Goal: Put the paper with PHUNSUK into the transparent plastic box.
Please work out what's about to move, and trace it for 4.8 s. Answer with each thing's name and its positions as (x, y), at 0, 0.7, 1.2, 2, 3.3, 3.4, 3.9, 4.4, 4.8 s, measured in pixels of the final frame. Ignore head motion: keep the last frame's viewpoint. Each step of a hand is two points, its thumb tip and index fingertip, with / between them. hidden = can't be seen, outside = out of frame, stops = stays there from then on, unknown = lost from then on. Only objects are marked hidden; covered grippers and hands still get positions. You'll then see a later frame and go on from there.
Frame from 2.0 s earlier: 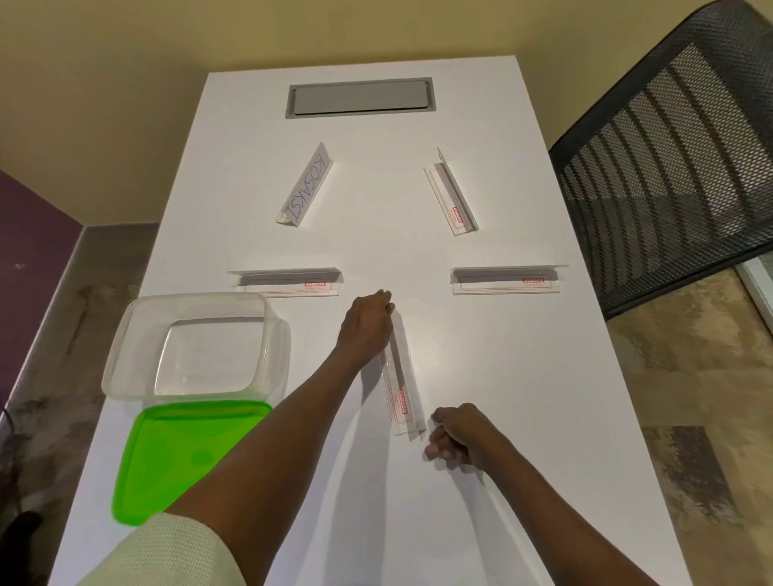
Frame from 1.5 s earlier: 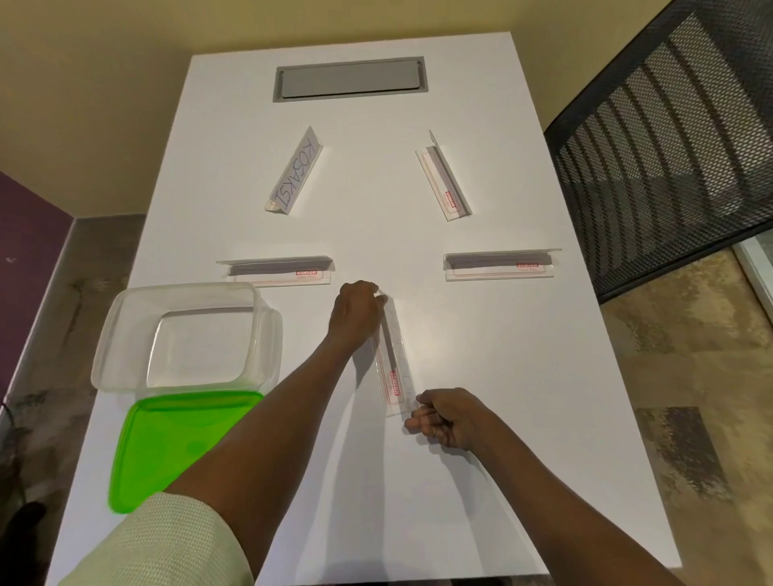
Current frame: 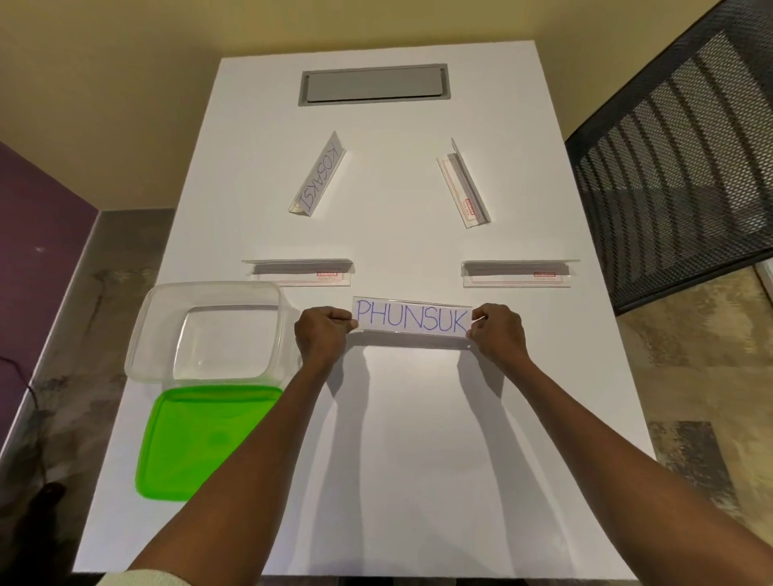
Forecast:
PHUNSUK paper name card: (412, 318) (410, 339) (409, 338) (409, 338) (402, 323) (396, 320) (315, 314) (233, 332) (216, 338)
left hand: (358, 326)/(351, 319) (349, 354)/(354, 348) (362, 341)/(358, 308) (354, 342)/(362, 321) (339, 322)/(342, 317) (330, 320)/(337, 309) (236, 317)/(248, 289) (145, 343)/(160, 313) (135, 351)/(141, 320)
right hand: (476, 332)/(473, 324) (484, 347)/(478, 350) (467, 332)/(466, 303) (466, 336)/(459, 325) (466, 321)/(456, 306) (463, 328)/(452, 309) (371, 318)/(369, 300) (277, 337)/(277, 320) (250, 344)/(257, 332)

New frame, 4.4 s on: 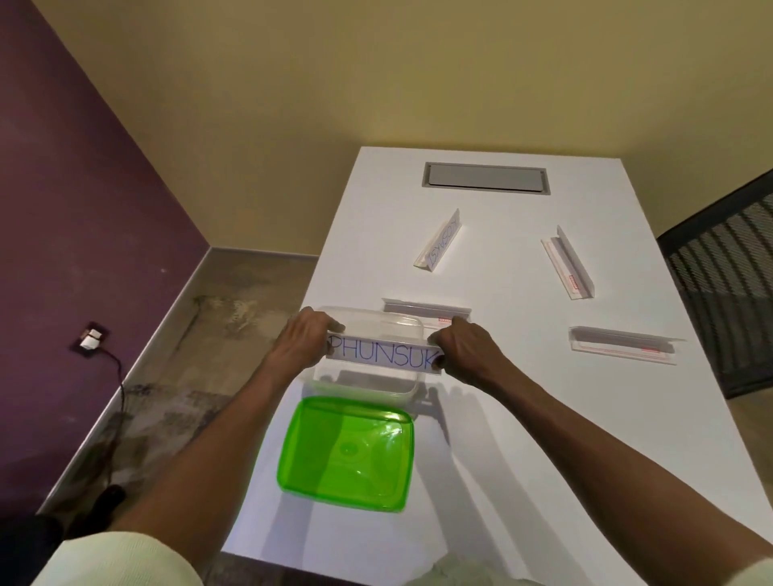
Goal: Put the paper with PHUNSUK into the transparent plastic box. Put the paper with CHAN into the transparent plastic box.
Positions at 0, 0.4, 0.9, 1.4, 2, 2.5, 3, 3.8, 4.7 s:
PHUNSUK paper name card: (382, 353) (360, 355) (359, 361) (359, 368) (358, 372) (358, 372) (374, 352) stops
left hand: (327, 347)/(339, 326) (314, 353)/(320, 330) (314, 346)/(326, 338) (321, 340)/(322, 347) (323, 348)/(326, 357) (318, 353)/(327, 358) (341, 331)/(345, 332) (415, 286)/(409, 308) (382, 285)/(378, 285)
right hand: (440, 359)/(438, 345) (414, 361)/(418, 353) (415, 367)/(416, 359) (403, 365)/(401, 361) (396, 357)/(393, 363) (396, 356)/(392, 362) (395, 343)/(401, 342) (509, 322)/(517, 326) (486, 307)/(489, 306)

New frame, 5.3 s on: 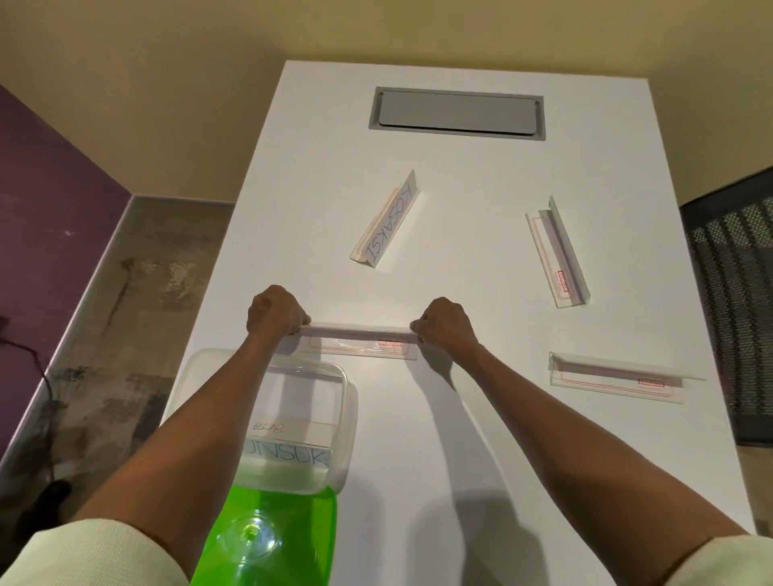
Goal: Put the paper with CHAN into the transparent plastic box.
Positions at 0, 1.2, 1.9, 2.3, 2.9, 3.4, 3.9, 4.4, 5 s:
CHAN paper name card: (360, 340) (424, 316) (422, 326) (424, 325) (422, 325) (420, 325) (413, 325) (355, 369) (259, 406)
left hand: (307, 319)/(287, 322) (353, 327)/(364, 321) (357, 327)/(361, 327) (362, 327)/(371, 295) (366, 320)/(373, 313) (356, 330)/(368, 321) (342, 307)/(360, 302) (281, 361)/(291, 331) (197, 396)/(203, 362)
right hand: (422, 330)/(427, 337) (492, 326)/(497, 293) (487, 343)/(484, 319) (469, 349)/(482, 310) (475, 343)/(472, 318) (479, 334)/(469, 318) (474, 326)/(470, 305) (421, 382)/(424, 363) (323, 424)/(336, 406)

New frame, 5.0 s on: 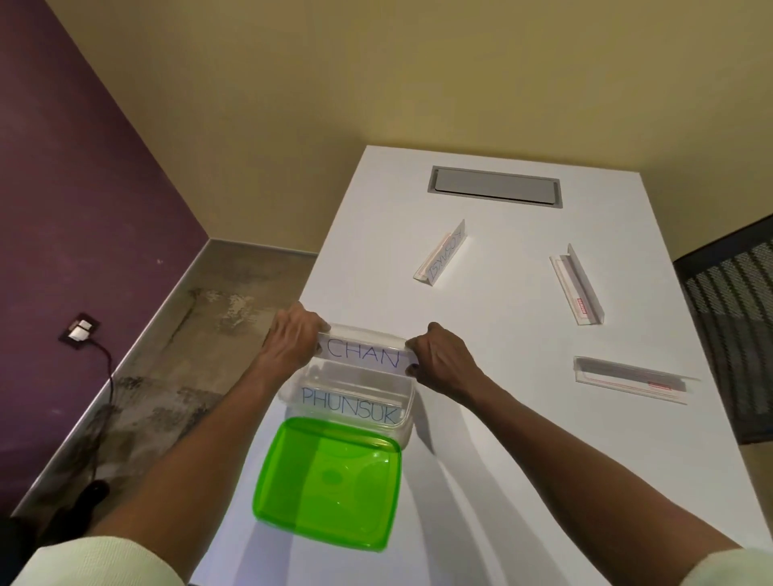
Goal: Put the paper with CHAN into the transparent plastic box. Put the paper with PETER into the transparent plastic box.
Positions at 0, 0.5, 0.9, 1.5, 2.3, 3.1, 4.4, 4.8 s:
CHAN paper name card: (365, 352) (355, 359) (356, 366) stops
left hand: (320, 343)/(324, 322) (309, 346)/(321, 333) (311, 343)/(319, 351) (319, 343)/(325, 351) (330, 327)/(336, 335) (474, 346)/(469, 350) (575, 341)/(577, 348) (585, 355)/(590, 351)
right hand: (411, 367)/(420, 357) (403, 354)/(406, 356) (395, 351)/(393, 356) (389, 355)/(387, 365) (396, 347)/(391, 352) (574, 415)/(579, 403) (707, 370)/(717, 379) (696, 373)/(704, 380)

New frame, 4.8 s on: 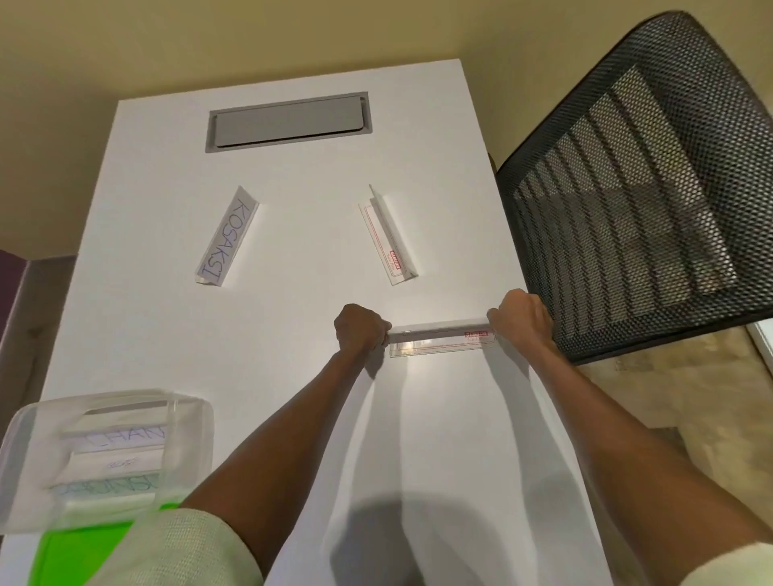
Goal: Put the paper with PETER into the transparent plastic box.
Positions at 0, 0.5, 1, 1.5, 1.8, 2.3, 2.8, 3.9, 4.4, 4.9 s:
PETER paper name card: (441, 338) (441, 342) (430, 324) (388, 331) (375, 334) (374, 335) (375, 338) (377, 337) (374, 338) (357, 340)
left hand: (386, 330)/(382, 330) (382, 331)/(376, 330) (375, 339)/(373, 326) (321, 342)/(324, 333) (312, 346)/(311, 336) (311, 348)/(311, 340) (303, 351)/(310, 342) (323, 346)/(327, 330) (317, 332)/(332, 328) (288, 340)/(304, 329)
right hand: (502, 314)/(506, 323) (502, 320)/(507, 325) (497, 318)/(495, 319) (458, 325)/(453, 305) (437, 318)/(431, 322) (435, 336)/(433, 324) (440, 339)/(436, 336) (439, 355)/(432, 331) (442, 348)/(430, 334) (427, 353)/(417, 335)

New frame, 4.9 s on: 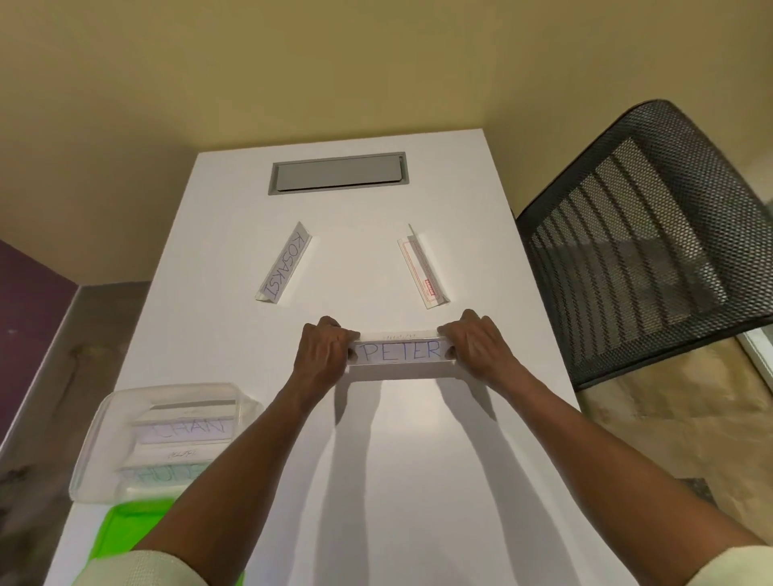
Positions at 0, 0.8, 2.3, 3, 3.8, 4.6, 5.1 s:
PETER paper name card: (401, 349) (340, 377) (182, 432) (205, 452) (210, 458) (219, 452) (219, 452)
left hand: (345, 343)/(358, 336) (257, 410)/(260, 386) (79, 455)/(86, 428) (110, 462)/(123, 440) (113, 460)/(129, 447) (135, 435)/(124, 429) (170, 398)/(173, 408)
right hand: (464, 361)/(456, 344) (392, 395)/(387, 380) (185, 459)/(198, 440) (209, 456)/(212, 450) (214, 451)/(220, 453) (210, 453)/(201, 457) (289, 433)/(276, 441)

